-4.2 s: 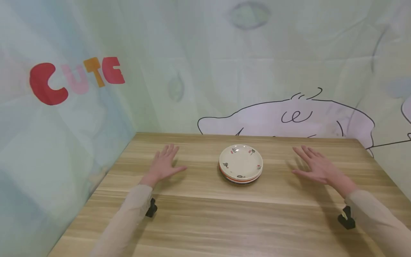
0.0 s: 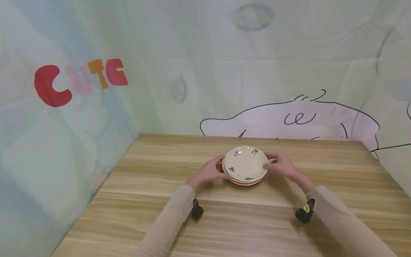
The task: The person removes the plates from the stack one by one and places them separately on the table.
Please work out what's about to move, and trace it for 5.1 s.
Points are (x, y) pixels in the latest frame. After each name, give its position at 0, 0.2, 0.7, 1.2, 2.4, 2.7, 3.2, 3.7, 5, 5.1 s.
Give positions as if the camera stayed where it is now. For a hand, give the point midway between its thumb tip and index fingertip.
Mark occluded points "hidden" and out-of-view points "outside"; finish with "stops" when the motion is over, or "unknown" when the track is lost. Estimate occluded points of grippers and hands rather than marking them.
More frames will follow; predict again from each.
cream patterned plate: (246, 163) (247, 164) (249, 164) (251, 162) (278, 153) (284, 152) (291, 152) (291, 157) (287, 162) (287, 162)
right hand: (254, 160) (256, 159) (257, 158) (260, 156) (288, 150) (294, 151) (299, 152) (299, 159) (295, 165) (295, 165)

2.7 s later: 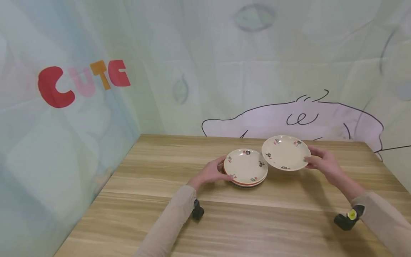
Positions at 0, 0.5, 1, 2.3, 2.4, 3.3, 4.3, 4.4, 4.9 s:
cream patterned plate: (286, 153) (292, 152) (292, 158) (289, 162) stops
right hand: (296, 152) (301, 153) (302, 160) (297, 166) (297, 166) (300, 161) (269, 158) (266, 158) (256, 160)

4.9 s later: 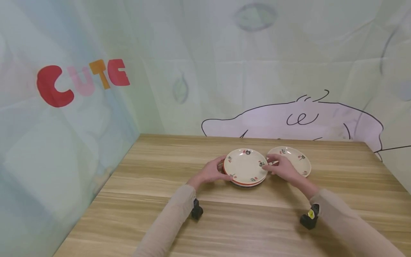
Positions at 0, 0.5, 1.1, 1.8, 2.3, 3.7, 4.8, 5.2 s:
cream patterned plate: (246, 166) (246, 165) (248, 166) (249, 166) (251, 165) (284, 158) (311, 161) (320, 160)
right hand: (256, 160) (256, 163) (258, 162) (260, 161) (261, 160) (292, 156) (321, 163) (330, 164)

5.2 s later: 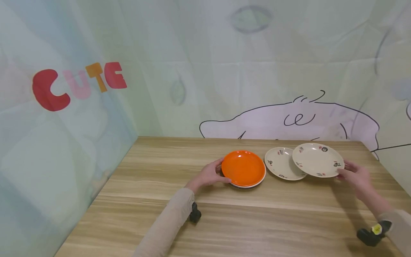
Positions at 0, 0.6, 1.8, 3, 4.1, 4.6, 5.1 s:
cream patterned plate: (318, 160) (328, 162) (333, 166) stops
right hand: (328, 164) (337, 169) (344, 176) (348, 175) (306, 156) (287, 155) (266, 162)

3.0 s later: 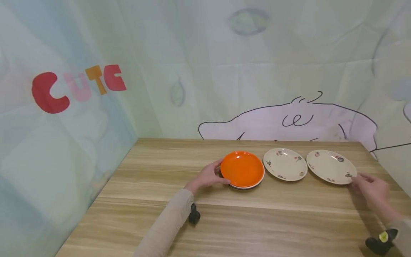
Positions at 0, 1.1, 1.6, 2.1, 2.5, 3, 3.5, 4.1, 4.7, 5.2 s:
orange plate: (242, 169) (242, 169) (242, 169) (242, 169) (242, 169) (242, 169) (243, 169) (247, 170) (252, 169) (262, 170)
right hand: (347, 176) (304, 157) (285, 156) (264, 163) (255, 165) (251, 168) (252, 168) (256, 166) (262, 164) (272, 165)

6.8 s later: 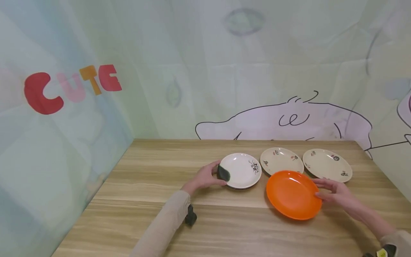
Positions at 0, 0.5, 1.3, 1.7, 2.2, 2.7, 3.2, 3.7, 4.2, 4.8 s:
orange plate: (294, 195) (296, 205) (294, 207) stops
right hand: (302, 186) (302, 192) (300, 194) (298, 192) (296, 190) (280, 172) (256, 168) (251, 168) (249, 170) (247, 171)

